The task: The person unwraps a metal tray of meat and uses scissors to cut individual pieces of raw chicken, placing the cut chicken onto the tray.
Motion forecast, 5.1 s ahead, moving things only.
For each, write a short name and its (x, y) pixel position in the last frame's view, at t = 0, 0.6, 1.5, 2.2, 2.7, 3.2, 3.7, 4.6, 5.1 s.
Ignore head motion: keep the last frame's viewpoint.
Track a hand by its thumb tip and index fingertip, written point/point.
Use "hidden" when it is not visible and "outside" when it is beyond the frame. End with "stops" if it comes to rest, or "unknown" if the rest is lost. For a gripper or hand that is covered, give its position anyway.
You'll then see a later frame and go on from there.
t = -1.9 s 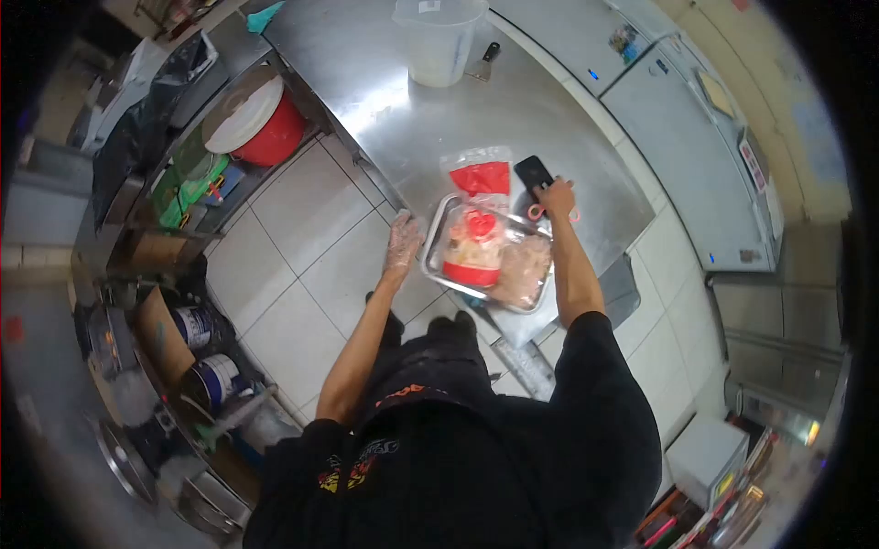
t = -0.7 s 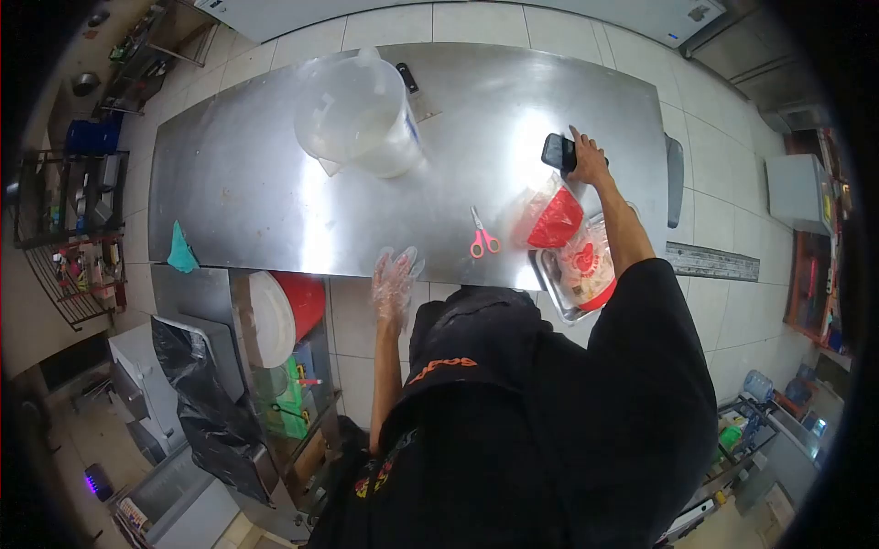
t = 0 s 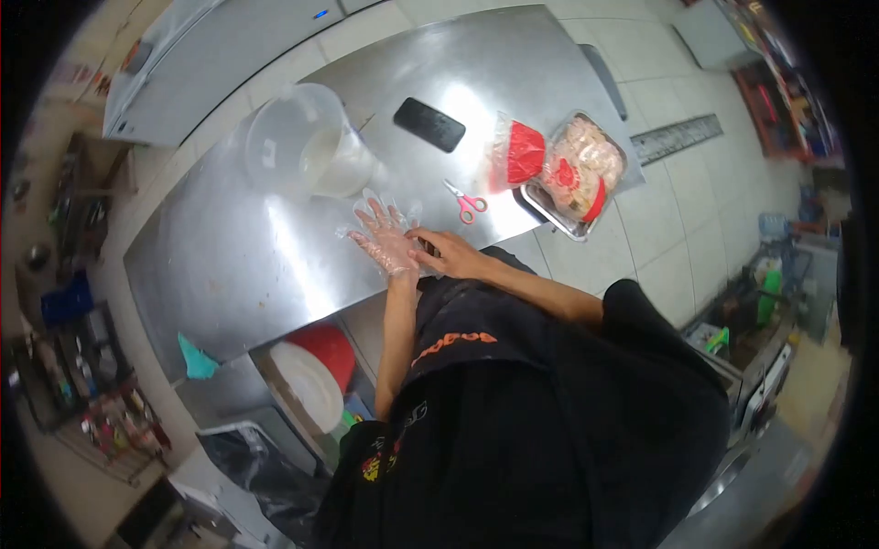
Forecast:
pink-handled scissors: (464, 202) (487, 219) (519, 180) (519, 180) (518, 196) (517, 210) (548, 222) (658, 205) (633, 218)
red and clear bag of chicken: (560, 176) (559, 179) (583, 114) (564, 133) stops
clear plastic wrap: (586, 147) (586, 147) (586, 147) (586, 147) (586, 147) (586, 147) (586, 147) (593, 169) (588, 172)
left hand: (347, 231)/(358, 202) (516, 135)/(495, 135) (624, 108)/(620, 109) (581, 183)/(563, 157) (506, 192)/(484, 177) (467, 242)/(442, 240) (539, 257)/(528, 253) (590, 218)/(577, 212) (578, 216)/(561, 207)
right hand: (414, 251)/(414, 239) (484, 220)/(491, 201) (483, 196)/(476, 178) (504, 223)/(506, 206) (495, 215)/(502, 197) (503, 215)/(503, 207) (522, 229)/(520, 216) (642, 215)/(647, 200) (619, 219)/(618, 228)

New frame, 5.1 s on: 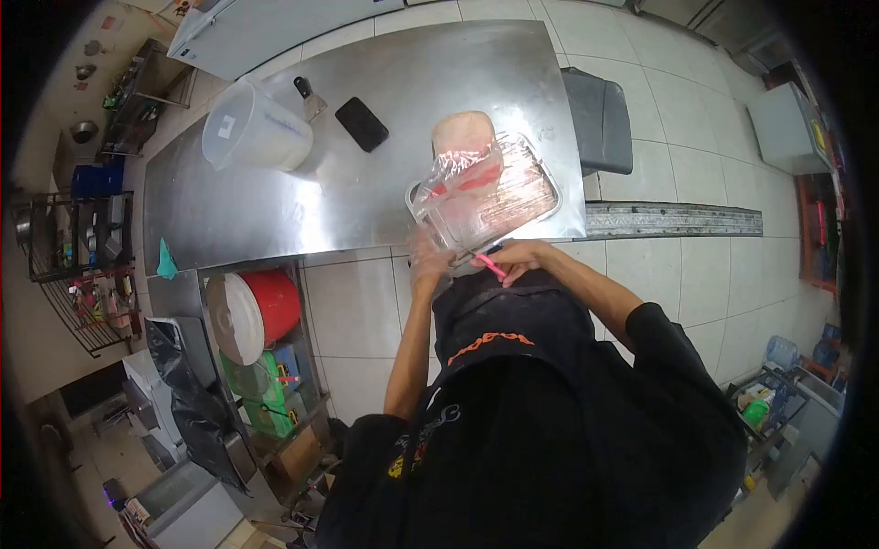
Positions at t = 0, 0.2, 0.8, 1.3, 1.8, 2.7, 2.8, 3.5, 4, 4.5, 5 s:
pink-handled scissors: (482, 259) (476, 255) (450, 228) (442, 208) (425, 201) (398, 191) (382, 193) (367, 212) stops
metal tray of chicken: (485, 198) (484, 198) (484, 202) (475, 203) (484, 206) (484, 207) (482, 205) (478, 206) (485, 212) (473, 217) (470, 217)
clear plastic wrap: (493, 202) (493, 202) (493, 213) (485, 214) (491, 220) (512, 195) (514, 192) (490, 207) (496, 212) (575, 204) (564, 210)
left hand: (449, 243)/(429, 227) (451, 251)/(443, 246) (451, 255)/(445, 241) (433, 245)/(419, 234) (425, 213)/(408, 203) (428, 209)/(418, 207) (428, 209)/(421, 204) (425, 216)/(421, 211) (431, 213)/(422, 200) (417, 207)/(414, 194) (407, 238)/(401, 224)
right hand: (477, 257)/(498, 271) (469, 250)/(485, 266) (447, 232)/(462, 239) (439, 204)/(445, 194) (454, 194)/(449, 176) (411, 200)/(407, 185) (395, 197)/(392, 183) (450, 198)/(454, 196) (455, 182)/(458, 187) (621, 179)/(627, 191) (548, 255)/(558, 272)

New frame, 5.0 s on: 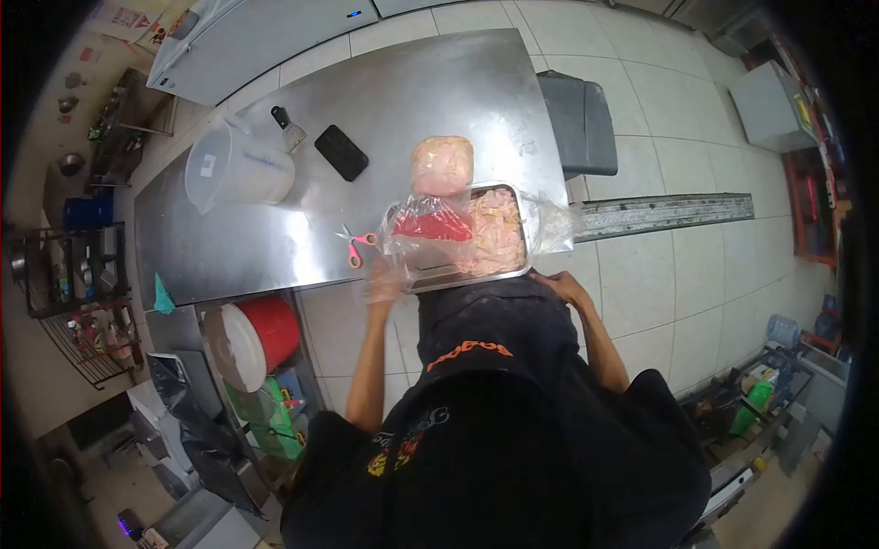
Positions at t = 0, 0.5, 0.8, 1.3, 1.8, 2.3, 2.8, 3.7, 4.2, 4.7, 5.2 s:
pink-handled scissors: (354, 243) (354, 243) (354, 243) (354, 243) (331, 253) (334, 254) (486, 304) (510, 128) (502, 129) (492, 141) (464, 160)
red and clear bag of chicken: (439, 183) (439, 183) (439, 183) (439, 183) (439, 183) (439, 183) (438, 185) (453, 151) (460, 154) (469, 162) (480, 169)
left hand: (396, 268)/(389, 254) (380, 260)/(370, 262) (388, 205)/(374, 201) (320, 248)/(321, 245) (258, 309)/(258, 302) (269, 213)/(272, 199) (407, 247)/(407, 211) (465, 123)/(473, 111) (467, 128)/(476, 119) (475, 143)/(485, 134) (489, 137)/(483, 137)
right hand: (536, 273)/(548, 288) (536, 292)/(534, 302) (509, 299)/(509, 310) (414, 293)/(416, 277) (336, 250)/(334, 240) (341, 257)/(338, 246) (478, 315)/(494, 301) (541, 149)/(539, 111) (542, 139)/(533, 107) (525, 150)/(521, 125) (494, 167)/(487, 142)

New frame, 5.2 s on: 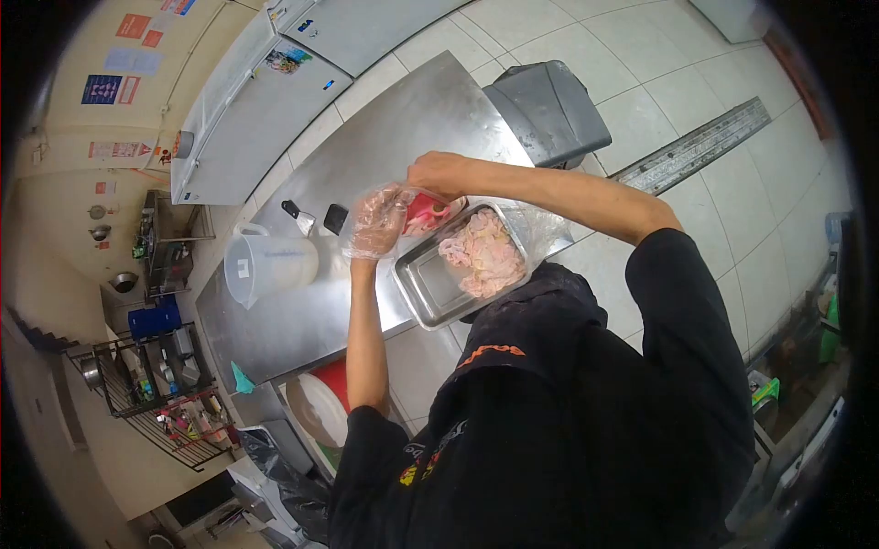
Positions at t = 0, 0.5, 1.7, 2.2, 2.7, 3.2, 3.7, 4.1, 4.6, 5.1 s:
pink-handled scissors: (416, 208) (398, 235) (491, 220) (505, 245) (518, 247) (489, 256) (460, 272) (488, 253) (516, 230) (521, 224)
red and clear bag of chicken: (430, 211) (413, 232) (419, 213) (436, 214) (431, 215) (422, 220) stops
red and clear plastic bag strip: hidden (342, 179) (422, 169) stops
handful of raw chicken: hidden hidden hidden hidden (405, 216) (357, 401) (353, 425) (334, 417) (455, 266) hidden
left hand: (404, 190)/(403, 191) (295, 160)/(304, 161) (404, 220)/(398, 209) (441, 209)/(430, 211) (416, 206)/(410, 197) (349, 438)/(339, 417) (318, 474)/(321, 458) (312, 437)/(322, 421) (461, 259)/(446, 237) (486, 269)/(460, 250)
right hand: (439, 205)/(423, 187) (419, 231)/(406, 209) (491, 231)/(498, 209) (506, 259)/(516, 234) (520, 258)/(528, 236) (493, 269)/(497, 246) (469, 274)/(468, 259) (489, 256)/(491, 241) (503, 240)/(512, 225) (507, 230)/(511, 219)

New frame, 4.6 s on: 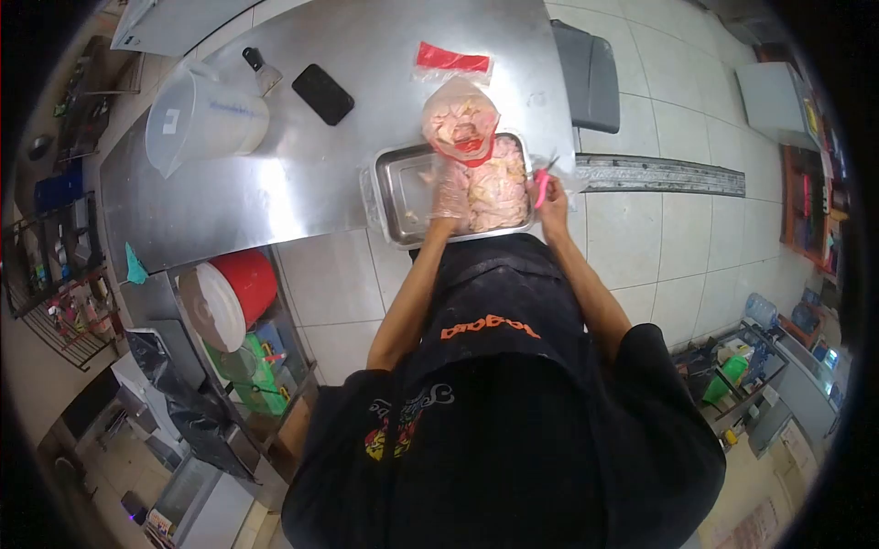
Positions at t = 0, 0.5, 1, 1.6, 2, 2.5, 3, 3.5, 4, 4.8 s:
pink-handled scissors: (543, 178) (550, 175) (555, 184) (511, 203) (495, 214) (409, 229) (407, 242) (439, 219) (450, 204) (511, 231)
raw chicken piece: hidden (482, 203) (430, 235) (420, 194) (418, 194) (403, 208) (388, 213) (416, 194) (421, 187) (427, 186)
left hand: (463, 180)/(455, 150) (487, 202)/(466, 171) (429, 198)/(414, 182) (419, 190)/(405, 174) (395, 171)/(387, 163) (332, 201)/(318, 194) (384, 236)/(373, 177) (417, 209)/(418, 202) (425, 212)/(421, 210) (435, 209)/(425, 175)
right hand: (525, 181)/(537, 170) (537, 174)/(538, 163) (539, 190)/(557, 164) (511, 223)/(515, 186) (496, 236)/(489, 210) (414, 248)/(403, 244) (415, 280)/(416, 243) (435, 249)/(444, 233) (446, 226)/(455, 220) (505, 247)/(523, 240)

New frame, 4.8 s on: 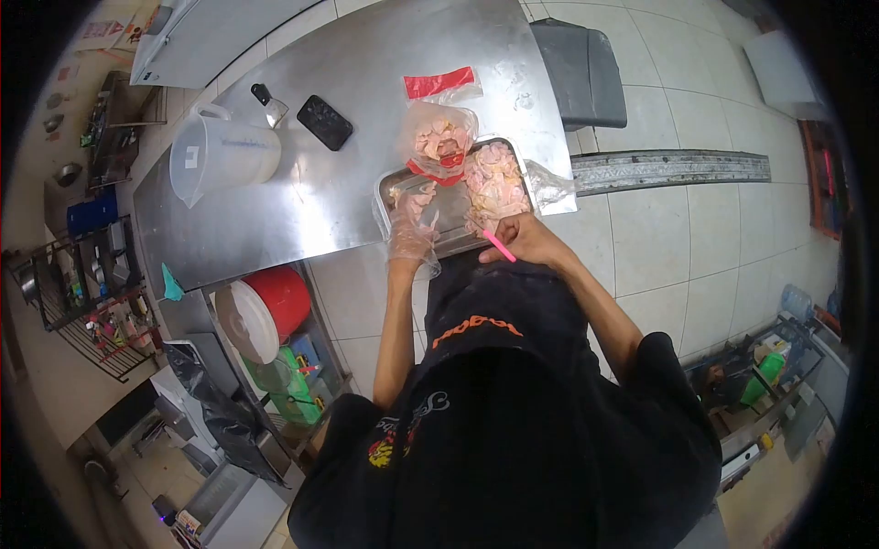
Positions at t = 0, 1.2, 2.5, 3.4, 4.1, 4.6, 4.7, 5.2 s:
pink-handled scissors: (490, 237) (447, 240) (403, 268) (478, 237) (437, 240) (416, 246) (412, 247) (426, 236)
raw chicken piece: (418, 200) (358, 239) (438, 199) (417, 197) (403, 210) (380, 215) (371, 221) (321, 199)
left hand: (429, 222)/(416, 190) (350, 230)/(324, 218) (407, 175)/(373, 177) (399, 184)/(423, 182) (398, 219)/(397, 202) (370, 227)/(373, 181) (359, 229)/(374, 187) (325, 204)/(312, 183)
right hand: (484, 253)/(505, 245) (432, 267)/(437, 237) (424, 254)/(416, 242) (473, 252)/(474, 237) (441, 260)/(432, 243) (426, 275)/(406, 240) (425, 283)/(400, 242) (427, 270)/(413, 227)

